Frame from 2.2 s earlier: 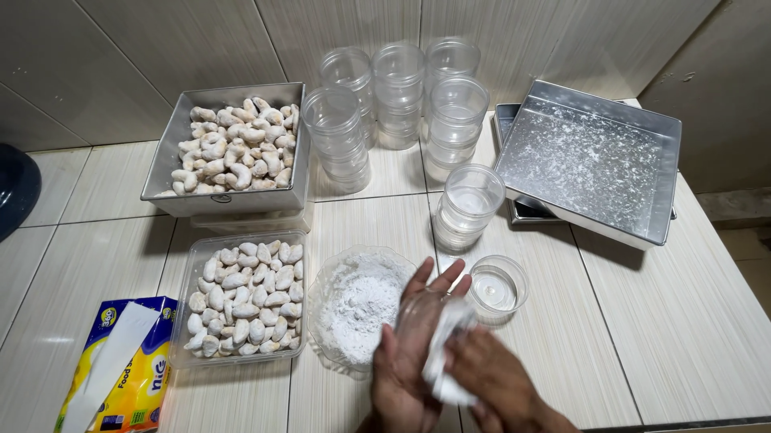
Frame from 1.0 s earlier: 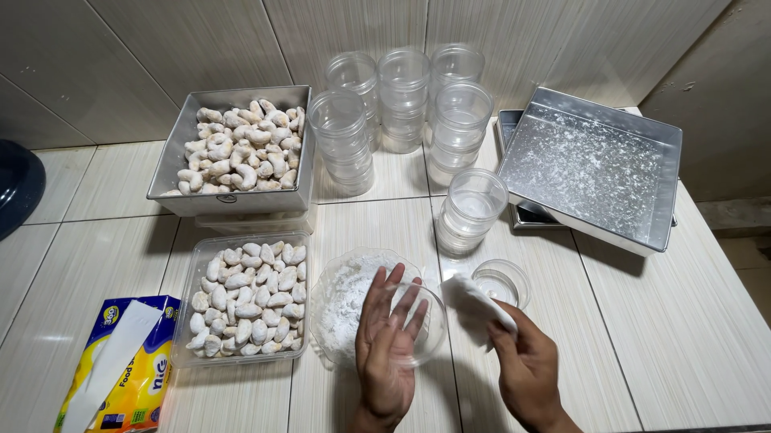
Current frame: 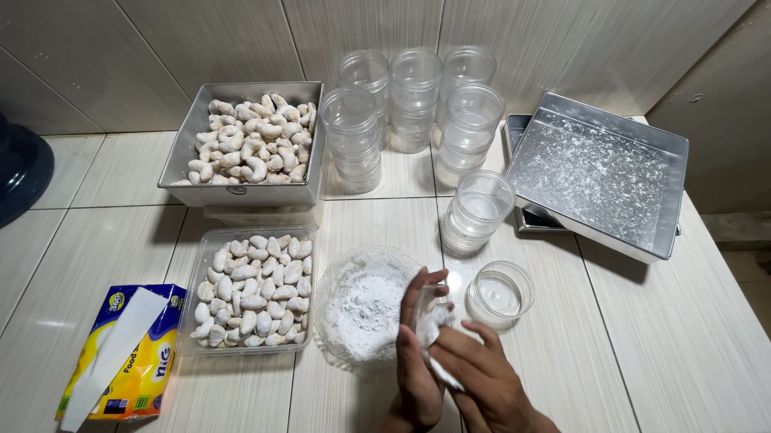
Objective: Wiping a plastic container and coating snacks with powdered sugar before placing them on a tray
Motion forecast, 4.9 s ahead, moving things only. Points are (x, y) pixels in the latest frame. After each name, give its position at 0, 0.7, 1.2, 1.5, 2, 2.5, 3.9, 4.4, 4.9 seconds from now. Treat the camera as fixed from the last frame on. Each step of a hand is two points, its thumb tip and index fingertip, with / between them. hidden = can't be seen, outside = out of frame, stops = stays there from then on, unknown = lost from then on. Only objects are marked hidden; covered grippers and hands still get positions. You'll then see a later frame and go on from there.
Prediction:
clear round plastic lid: (430, 322) (444, 337) (449, 341) (441, 320) (510, 286) (508, 282) (499, 320) (500, 316) (501, 167)
clear plastic jar: (499, 296) (499, 296) (499, 296) (499, 296) (499, 296) (513, 289) (519, 331) (517, 328) (498, 182)
crumpled white tissue: (438, 340) (453, 338) (461, 353) (490, 364) (600, 328) (578, 318) (547, 324) (549, 317) (537, 294)
left hand: (398, 329)/(427, 273) (421, 353)/(446, 287) (428, 371)/(450, 303) (430, 328)/(450, 274) (544, 323)/(535, 272) (525, 312)/(528, 273) (515, 342)/(492, 275) (532, 357)/(511, 274) (528, 207)/(513, 150)
right hand: (460, 377)/(432, 351) (474, 359)/(452, 332) (476, 381)/(454, 349) (525, 358)/(497, 336) (610, 326)/(608, 314) (587, 316)/(580, 303) (511, 369)/(539, 311) (531, 350)/(537, 299) (540, 290)/(530, 265)

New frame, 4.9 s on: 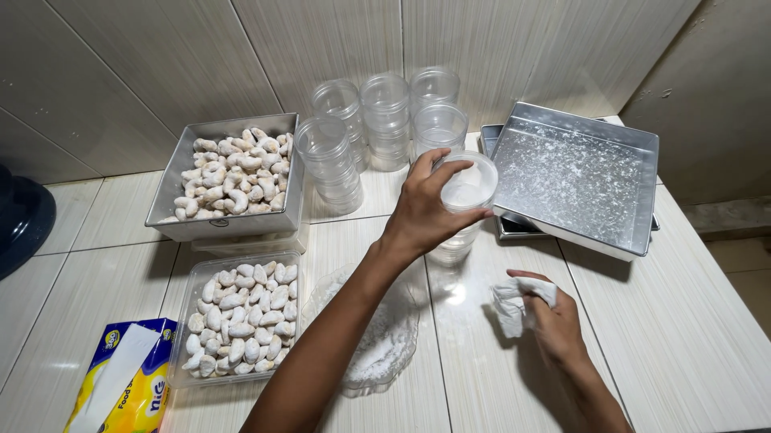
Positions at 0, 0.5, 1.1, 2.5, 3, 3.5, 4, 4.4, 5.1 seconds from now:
clear round plastic lid: (465, 180) (463, 188) (410, 176) (380, 130) stops
clear plastic jar: (461, 196) (458, 205) (411, 194) (382, 146) stops
crumpled white tissue: (518, 302) (480, 253) (429, 232) (398, 197) (406, 219) (292, 317) (91, 414) (107, 402) (105, 393)
stack of clear lidded jars: (453, 238) (452, 240) (411, 224) (386, 177) (386, 185) stops
left hand: (490, 218)/(470, 165) (483, 243)/(435, 161) (421, 220)/(376, 172) (361, 199)/(324, 187) (358, 204)/(317, 188) (280, 334)/(276, 322) (46, 430)/outside (83, 422)/(71, 428) (341, 379)/(350, 364)
right hand: (521, 297)/(509, 273) (458, 263)/(488, 206) (415, 243)/(439, 198) (382, 197)/(409, 180) (395, 205)/(411, 196) (290, 317)/(286, 323) (91, 383)/(101, 371) (116, 365)/(119, 357) (412, 286)/(408, 299)

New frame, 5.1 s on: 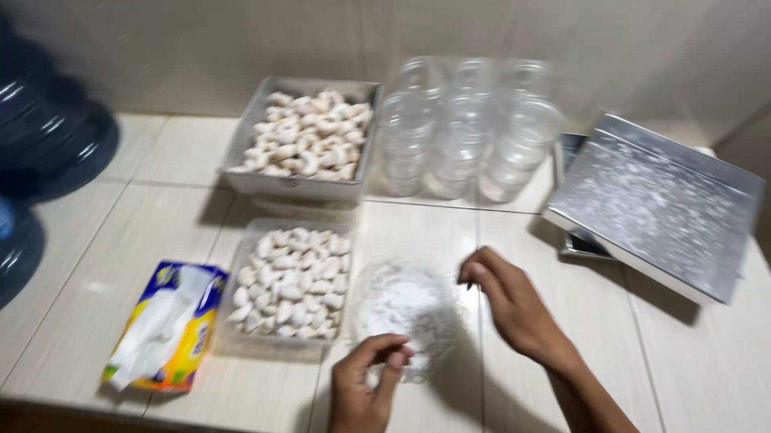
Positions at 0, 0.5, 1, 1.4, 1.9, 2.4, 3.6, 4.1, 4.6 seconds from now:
square metal baking tray: (657, 207) (657, 207) (643, 172) (693, 262) (672, 373) (646, 363) (636, 341) stops
left hand: (396, 350)/(404, 337) (525, 188)/(515, 183) (532, 184)/(531, 177) (591, 271)/(571, 238) (579, 394)/(561, 352) (564, 389)/(545, 349) unknown
right hand: (472, 267)/(465, 279) (756, 276)/(749, 278) (701, 251)/(700, 246) outside outside outside outside unknown

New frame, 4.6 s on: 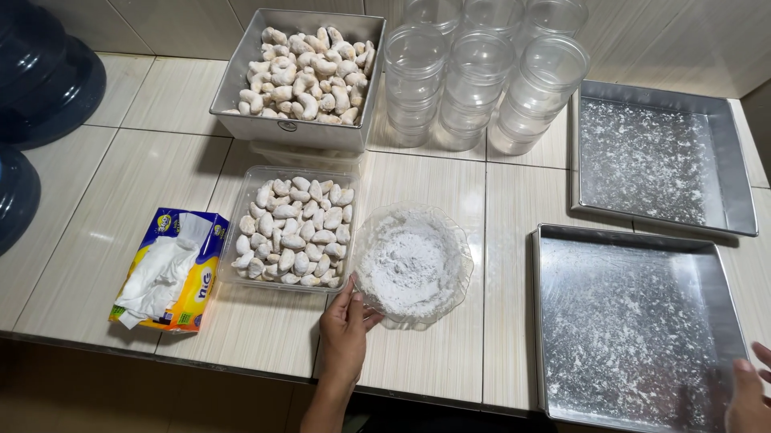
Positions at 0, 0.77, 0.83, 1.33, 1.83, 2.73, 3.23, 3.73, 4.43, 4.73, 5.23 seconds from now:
glass bowl of powdered sugar: (412, 266) (451, 292) (453, 292) (457, 295) (457, 295) (459, 290) (462, 277) (463, 265) stops
clear square tub of cookies: (292, 230) (292, 230) (292, 230) (292, 230) (295, 234) (333, 287) stops
left hand: (358, 295)/(355, 274) (401, 319)/(393, 295) (404, 320)/(396, 296) (362, 327)/(359, 309) (248, 277)/(209, 271) (289, 338)/(255, 313) (290, 342)/(257, 317) (299, 350)/(262, 327) (305, 348)/(265, 319) (232, 322)/(241, 298) (259, 205)/(284, 202)
right hand: (742, 360)/(755, 343) (708, 359)/(738, 354) (707, 360)/(738, 354) (699, 357)/(735, 348) unknown

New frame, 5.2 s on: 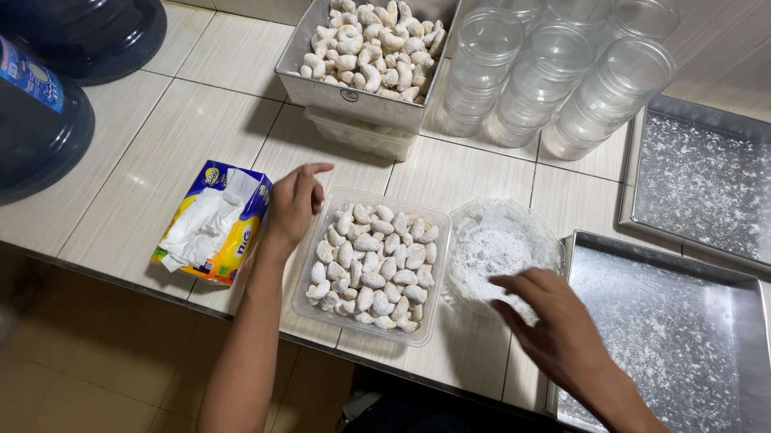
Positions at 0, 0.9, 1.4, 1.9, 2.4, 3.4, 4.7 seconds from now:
small sugar-coated cookie: hidden hidden (414, 264) (506, 267) (540, 268) (506, 284) (505, 282)
left hand: (309, 168)/(332, 168) (329, 163)/(334, 166) (323, 166)/(327, 166) (317, 163)/(322, 166) (326, 167)/(330, 167) stops
right hand: (493, 309)/(489, 283) (410, 285)/(408, 275) (417, 287)/(422, 274) (504, 276)/(508, 265) (534, 269)/(534, 262) (510, 289)/(511, 289) (516, 287)/(518, 285)

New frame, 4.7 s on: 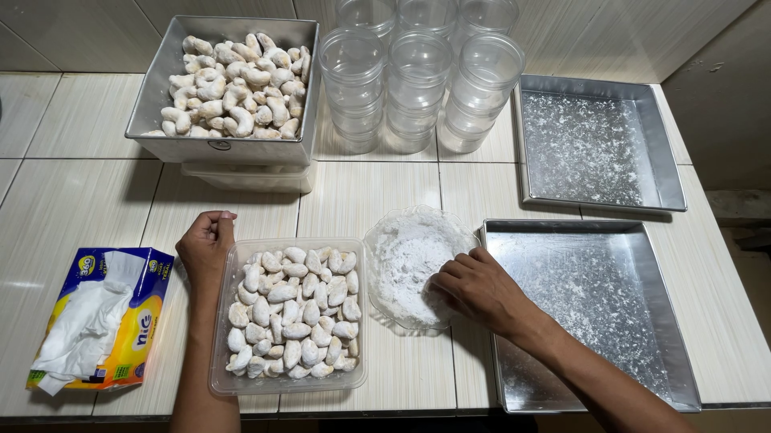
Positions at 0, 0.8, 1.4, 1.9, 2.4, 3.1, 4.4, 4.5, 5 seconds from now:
small sugar-coated cookie: (431, 289) (430, 287) (430, 281) (429, 282) (446, 264) (503, 245) (498, 241) stops
left hand: (225, 215)/(231, 219) (225, 216)/(231, 219) (225, 216)/(232, 219) (225, 216)/(232, 219) (226, 216)/(233, 219) (224, 216)/(231, 219) (225, 215)/(232, 216) (224, 216)/(232, 217) (211, 216)/(223, 205)
right hand: (442, 291)/(443, 288) (440, 292)/(440, 291) (439, 290)/(439, 289) (438, 291)/(432, 287) (453, 260)/(443, 251) (508, 246)/(505, 234) (503, 249)/(501, 234) (497, 253)/(495, 240) (435, 275)/(435, 281)

